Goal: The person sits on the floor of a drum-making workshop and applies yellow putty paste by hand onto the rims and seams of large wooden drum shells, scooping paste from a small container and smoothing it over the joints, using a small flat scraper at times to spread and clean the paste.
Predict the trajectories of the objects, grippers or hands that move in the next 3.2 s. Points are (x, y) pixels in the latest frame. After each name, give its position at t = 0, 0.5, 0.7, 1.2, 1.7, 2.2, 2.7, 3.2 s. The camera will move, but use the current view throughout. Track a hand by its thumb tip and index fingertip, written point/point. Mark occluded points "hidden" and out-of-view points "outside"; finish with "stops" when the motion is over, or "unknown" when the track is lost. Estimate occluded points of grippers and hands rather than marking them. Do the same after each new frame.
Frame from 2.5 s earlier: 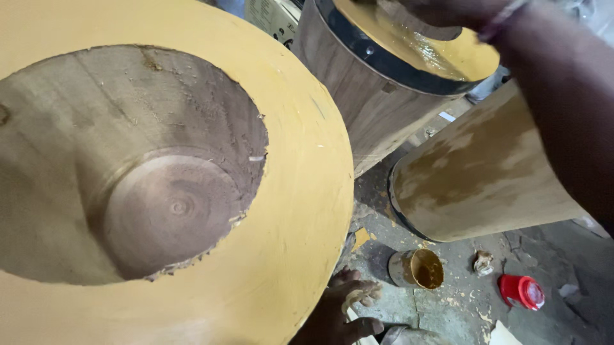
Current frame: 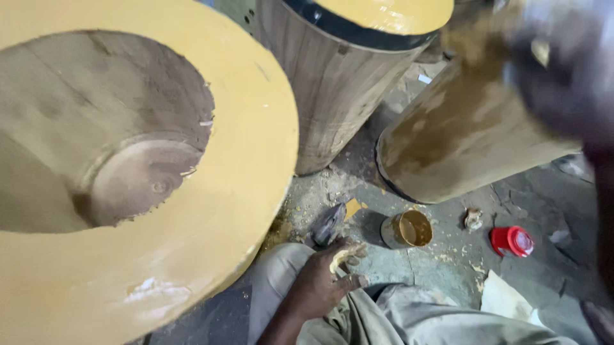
yellow paste-soaked rag: (475, 34) outside outside (378, 7) (329, 7) (512, 128) (410, 226) (394, 229)
left hand: (366, 281)/(362, 250) (361, 274)/(352, 241) (361, 274)/(357, 245) (362, 276)/(359, 245) (355, 275)/(351, 242) (362, 283)/(356, 244) (400, 261)/(378, 215) (392, 253)/(385, 214)
right hand: (476, 66)/(460, 45) outside outside outside outside (532, 146)/(513, 127) (417, 229)/(415, 216) (399, 231)/(400, 231)

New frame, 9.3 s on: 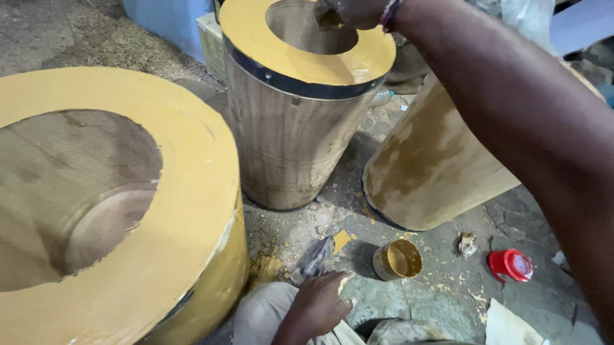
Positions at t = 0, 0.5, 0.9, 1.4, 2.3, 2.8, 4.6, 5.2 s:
yellow paste-soaked rag: (328, 16) (398, 7) (401, 41) (399, 44) (399, 62) (385, 66) (247, 36) (440, 256)
left hand: (351, 305)/(346, 275) (352, 304)/(349, 275) (350, 302)/(343, 273) (346, 305)/(342, 273) (348, 307)/(344, 276) (348, 301)/(347, 274) (364, 304)/(362, 272) (348, 308)/(343, 277)
right hand: (335, 15)/(337, 12) (417, 12)/(409, 6) (410, 53)/(405, 39) (404, 52)/(402, 39) (407, 64)/(399, 51) (396, 72)/(387, 61) (268, 42)/(255, 46) (449, 268)/(442, 259)

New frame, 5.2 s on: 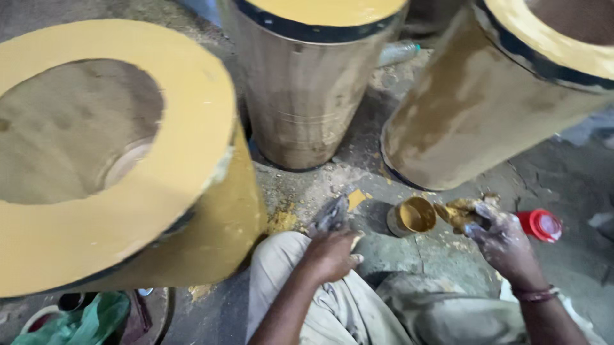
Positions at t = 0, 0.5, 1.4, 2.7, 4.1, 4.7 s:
yellow paste-soaked rag: (459, 214) (482, 210) (496, 222) (431, 209) (383, 44) hidden
left hand: (362, 260)/(358, 232) (349, 255)/(344, 226) (345, 262)/(344, 234) (346, 249)/(347, 219) (347, 252)/(345, 227) (345, 255)/(347, 229)
right hand: (467, 226)/(461, 217) (495, 217)/(488, 200) (499, 225)/(495, 218) (440, 212)/(433, 204) (385, 59)/(404, 43) (390, 40)/(394, 43)

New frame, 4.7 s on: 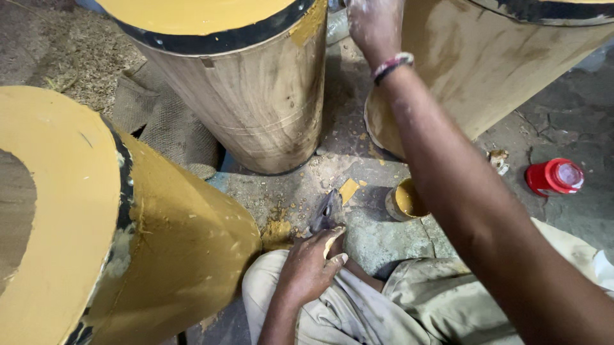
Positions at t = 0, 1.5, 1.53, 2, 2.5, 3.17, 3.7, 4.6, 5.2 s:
yellow paste-soaked rag: hidden (341, 22) (341, 18) (330, 17) (298, 42) (322, 31) (324, 60) (316, 49) (325, 48)
right hand: (346, 4)/(352, 6) (359, 27)/(365, 15) (355, 25)/(357, 16) (345, 15)/(338, 19) (310, 66)/(306, 46) (337, 36)/(337, 34) (329, 67)/(329, 53) (316, 70)/(318, 47) (331, 61)/(343, 34)

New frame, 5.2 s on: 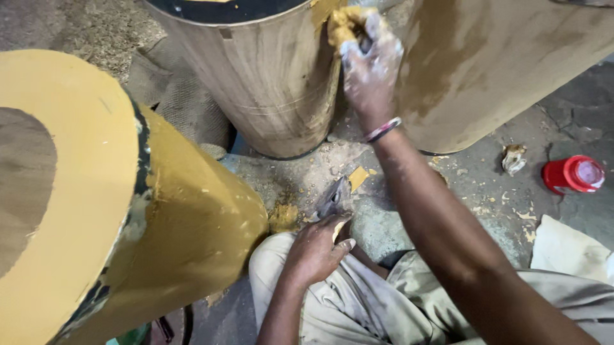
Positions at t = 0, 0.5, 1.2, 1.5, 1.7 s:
yellow paste-soaked rag: (345, 26) (340, 21) (428, 186) hidden hidden
right hand: (351, 41)/(366, 11) (344, 32)/(352, 31) (438, 185)/(434, 180) (425, 188)/(427, 188) (426, 191)/(427, 188)

